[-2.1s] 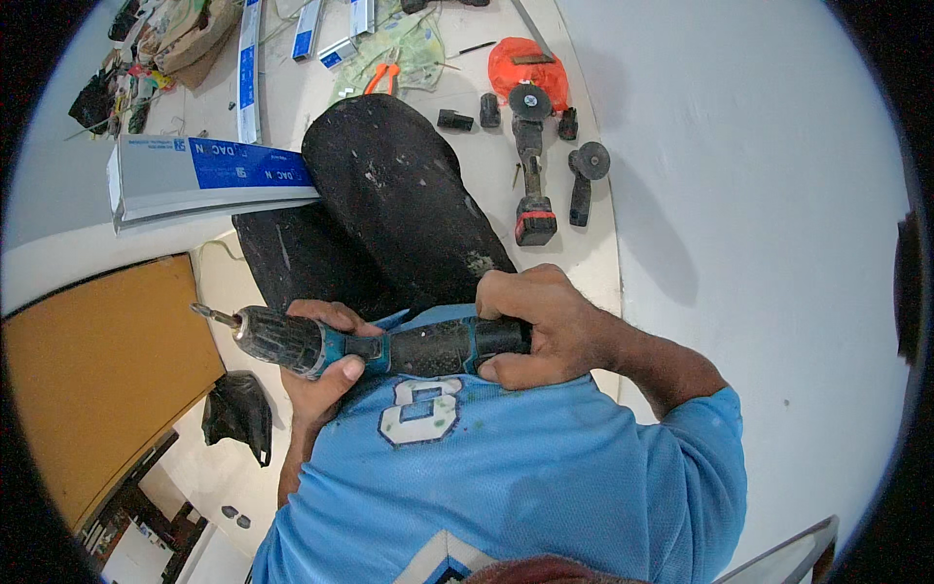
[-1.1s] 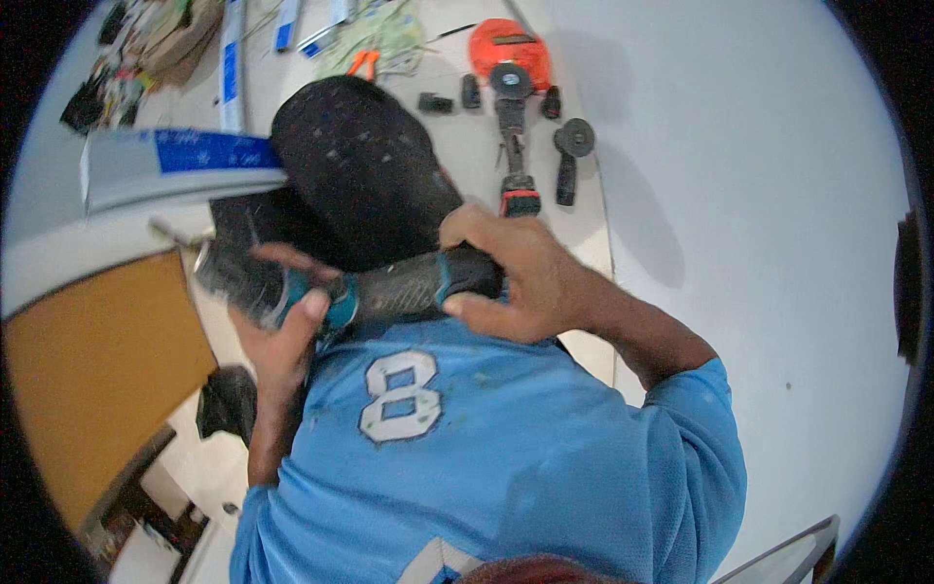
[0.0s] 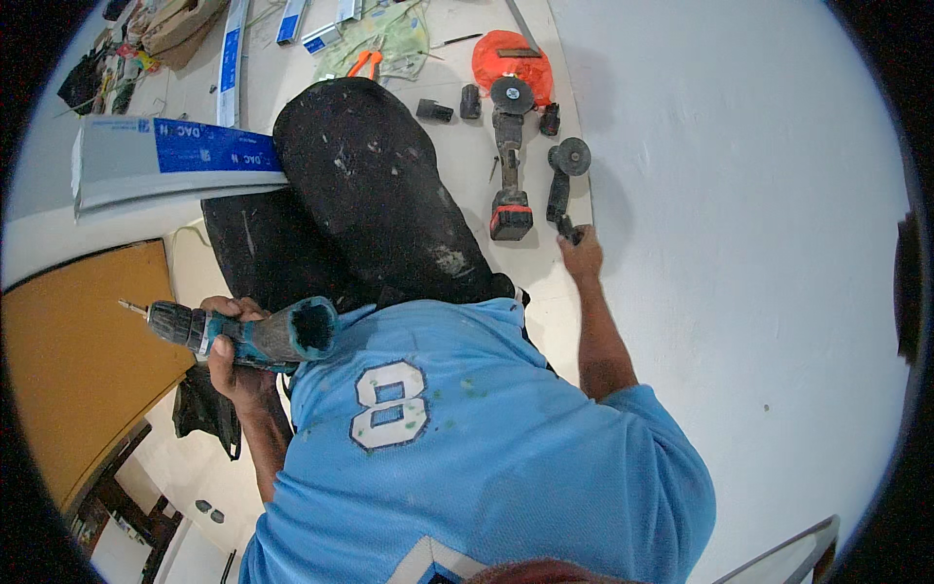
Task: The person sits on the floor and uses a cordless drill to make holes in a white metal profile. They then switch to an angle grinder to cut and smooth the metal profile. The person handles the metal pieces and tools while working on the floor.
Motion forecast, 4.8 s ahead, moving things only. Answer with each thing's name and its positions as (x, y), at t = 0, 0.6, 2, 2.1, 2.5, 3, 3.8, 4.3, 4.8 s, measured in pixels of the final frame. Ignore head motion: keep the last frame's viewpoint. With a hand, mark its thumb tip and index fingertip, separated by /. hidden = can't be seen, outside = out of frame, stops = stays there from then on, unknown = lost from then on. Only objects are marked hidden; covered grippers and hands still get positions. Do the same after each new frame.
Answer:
teal cordless drill: (248, 336) (241, 331) (256, 304) (250, 310) (247, 325) (248, 331) (244, 328) (261, 326) (234, 293)
black battery pack: (470, 101) (467, 89) (185, 390) (197, 426) (196, 437) (168, 436) (197, 395) (352, 308) (257, 243)
left hand: (222, 345)/(230, 307) (216, 335)/(230, 306) (218, 316)/(229, 281) (219, 318)/(227, 280) (224, 334)/(219, 292) (227, 335)/(218, 296) (217, 331)/(219, 293) (245, 325)/(242, 288) (191, 299)/(214, 271)
right hand: (559, 235)/(577, 227) (470, 123)/(473, 112) (406, 241)/(380, 178) (372, 267)/(353, 216) (346, 279)/(353, 245) (341, 275)/(363, 257) (335, 275)/(346, 257) (346, 344)/(342, 209) (550, 255)/(554, 255)

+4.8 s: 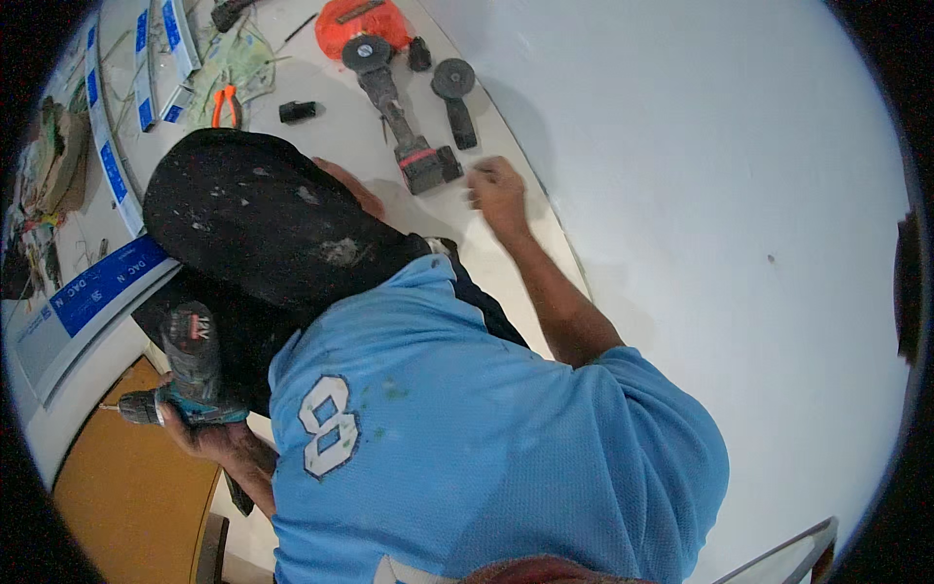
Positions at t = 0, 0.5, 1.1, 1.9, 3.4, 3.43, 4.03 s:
teal cordless drill: (193, 383) (201, 382) (208, 396) (201, 361) (174, 264) (174, 264) (147, 296)
black battery pack: hidden (452, 161) (502, 168) hidden hidden hidden hidden
black battery pack: (190, 327) (213, 316) (221, 332) hidden hidden hidden hidden
white metal profile with blue label: (95, 299) (95, 299) (95, 299) (95, 299) (71, 229) stops
left hand: (162, 410)/(168, 374) (162, 400)/(171, 368) (170, 406)/(174, 370) (196, 370)/(186, 333) unknown
right hand: (466, 184)/(472, 182) (444, 178)/(468, 166) (508, 182)/(518, 172) (243, 324)/(203, 314) (213, 299)/(118, 224) (211, 297)/(117, 221) (176, 328)/(99, 246)

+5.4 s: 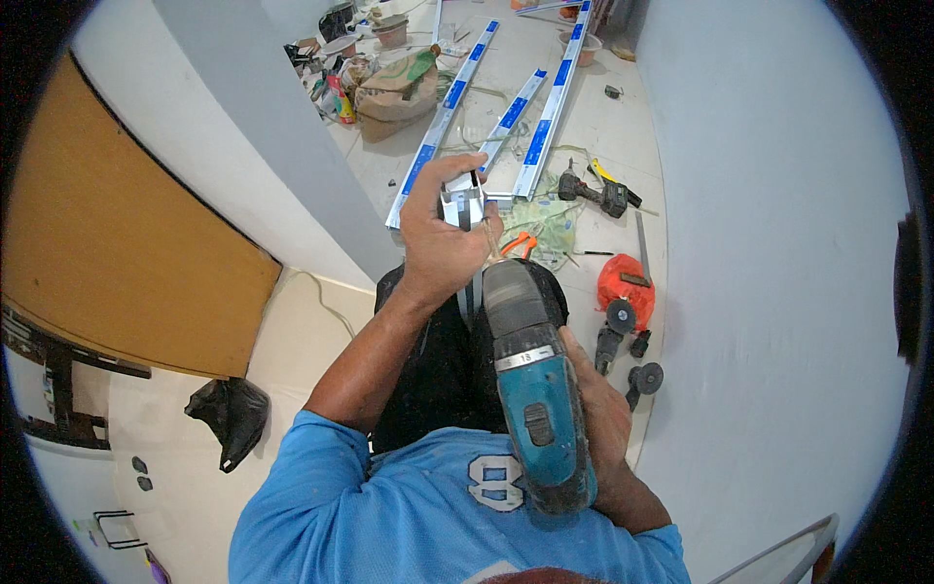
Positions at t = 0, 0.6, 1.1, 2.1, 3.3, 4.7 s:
teal cordless drill: (536, 391) (585, 309) (572, 306) hidden (607, 296) hidden
small gray cordless grinder: (642, 383) (642, 383) (642, 383) hidden (646, 386) (666, 314)
white metal profile with blue label: (464, 216) (452, 254) (472, 266) (499, 280) (468, 260) (517, 294)
small metal insert piece: (460, 184) (430, 225) (474, 251) (519, 256) (559, 374) hidden
left hand: (486, 202)/(476, 159) (469, 261)/(472, 200) (489, 274)/(471, 182) (517, 293)/(512, 205) (491, 264)/(486, 221) (548, 303)/(531, 259)
right hand: (528, 409)/(565, 323) (595, 329)/(614, 282) (577, 323)/(589, 289) (536, 267)/(542, 229) (599, 389)/(614, 400) (662, 346)/(653, 318)

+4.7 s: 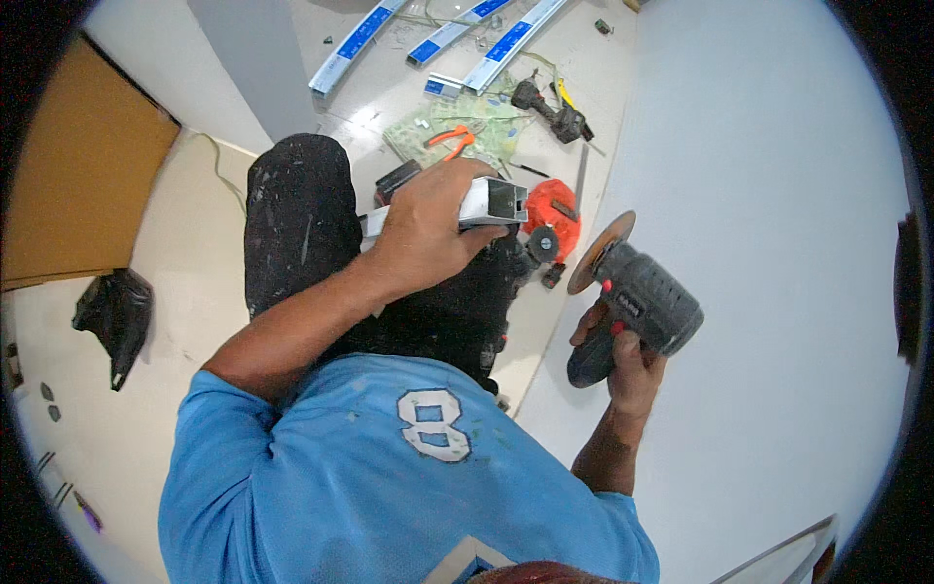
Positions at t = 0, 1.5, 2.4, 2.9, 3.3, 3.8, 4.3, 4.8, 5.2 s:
dark gray battery pack: (582, 371) hidden hidden hidden hidden hidden hidden hidden (597, 336)
small gray cordless grinder: (636, 299) (599, 257) (600, 251) (595, 249) (595, 247) (606, 264) (602, 269) (602, 267) (652, 241)
left hand: (496, 230)/(495, 175) (499, 235)/(483, 193) (498, 235)/(484, 193) (498, 238)/(488, 188) (496, 239)/(486, 189) (494, 235)/(482, 196) (495, 242)/(481, 196) (494, 239)/(479, 197) (488, 231)/(472, 189)
right hand: (624, 333)/(612, 290) (553, 310)/(562, 277) (552, 304)/(563, 273) (548, 306)/(558, 267) (547, 304)/(557, 263) (560, 320)/(569, 285) (556, 328)/(564, 293) (554, 320)/(560, 295) (608, 281)/(595, 246)

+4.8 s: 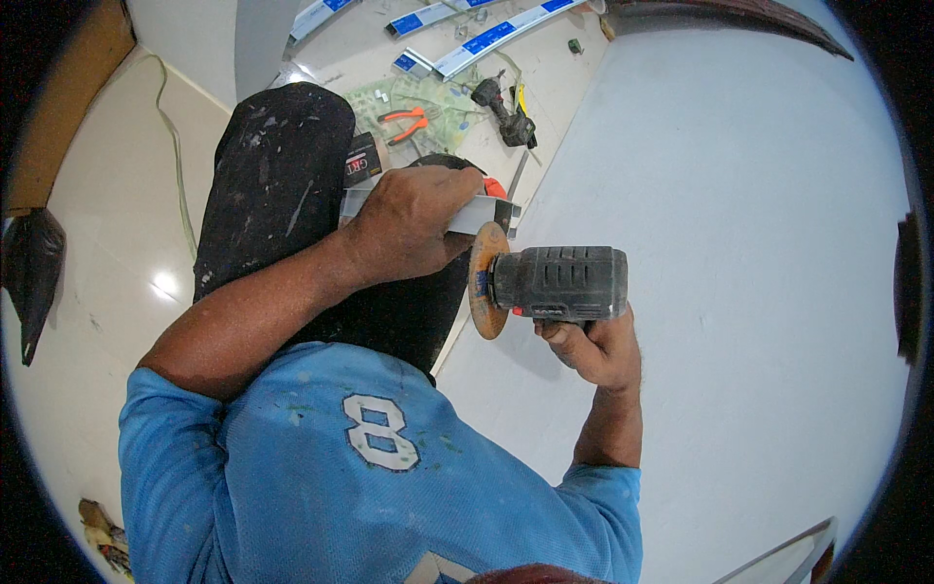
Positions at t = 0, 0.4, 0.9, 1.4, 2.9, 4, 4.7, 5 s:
dark gray battery pack: hidden (574, 351) (558, 342) (560, 352) (508, 369) (457, 295) (441, 329) (441, 329)
small gray cordless grinder: (556, 283) (611, 270) (608, 252) (606, 261) (517, 278) (504, 205) (514, 179) (515, 174)
white metal profile with blue label: (450, 210) (460, 206) (448, 192) stops
left hand: (471, 243)/(471, 201) (468, 234)/(466, 191) (435, 349)/(490, 311) (569, 260)/(572, 201) (528, 263)/(530, 241) (541, 174)/(528, 204) (545, 168)/(523, 186) (546, 167)/(527, 182)
right hand: (539, 334)/(537, 310) (596, 309)/(576, 273) (618, 265)/(574, 239) (618, 272)/(612, 258) (489, 349)/(486, 352) (442, 285)/(452, 288) (287, 397)/(297, 401) (368, 387)/(382, 408)

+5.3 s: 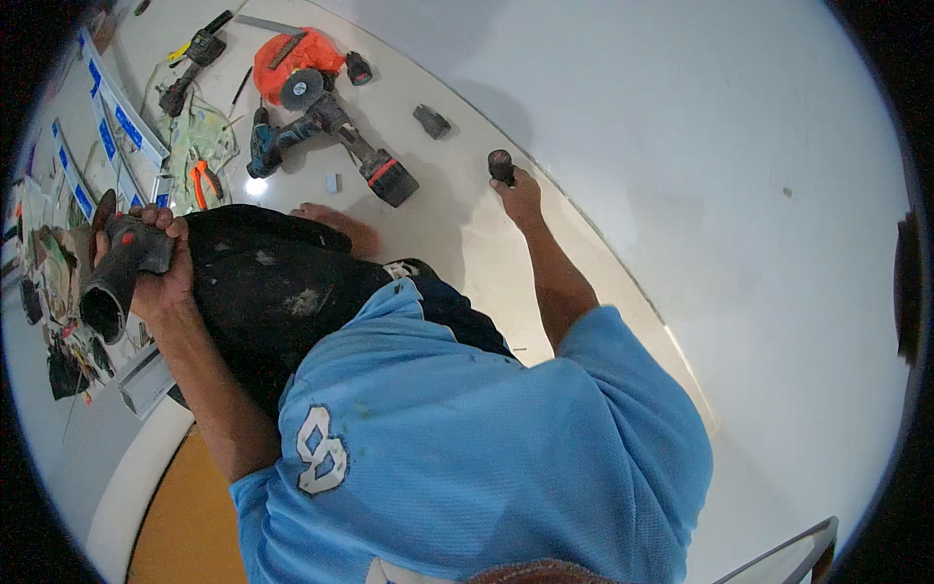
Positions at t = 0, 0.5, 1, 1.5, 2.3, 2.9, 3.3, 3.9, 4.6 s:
black battery pack: (247, 171) (247, 171) (247, 171) (247, 171) (247, 171) (248, 171) (249, 171) (176, 161) (166, 182)
small gray cordless grinder: (126, 260) (143, 267) (149, 284) (147, 286) (121, 312) (118, 330) (126, 341) (125, 271) (131, 240)
angle grinder with red battery: (349, 137) (349, 137) (349, 139) (428, 159) (456, 146) stops
left hand: (103, 240)/(127, 209) (110, 245)/(140, 210) (108, 260)/(144, 217) (108, 268)/(145, 216) (88, 311)/(117, 253) (84, 327)/(111, 265) (93, 342)/(114, 283) (90, 279)/(101, 261) (96, 251)/(102, 232)
right hand: (489, 183)/(503, 172) (492, 177)/(509, 170) (355, 158)/(365, 131) (419, 176)/(435, 155) (354, 120)/(366, 115) (254, 180)/(254, 169) (264, 181)/(250, 164) (208, 136)/(198, 116) (202, 102)/(164, 168)

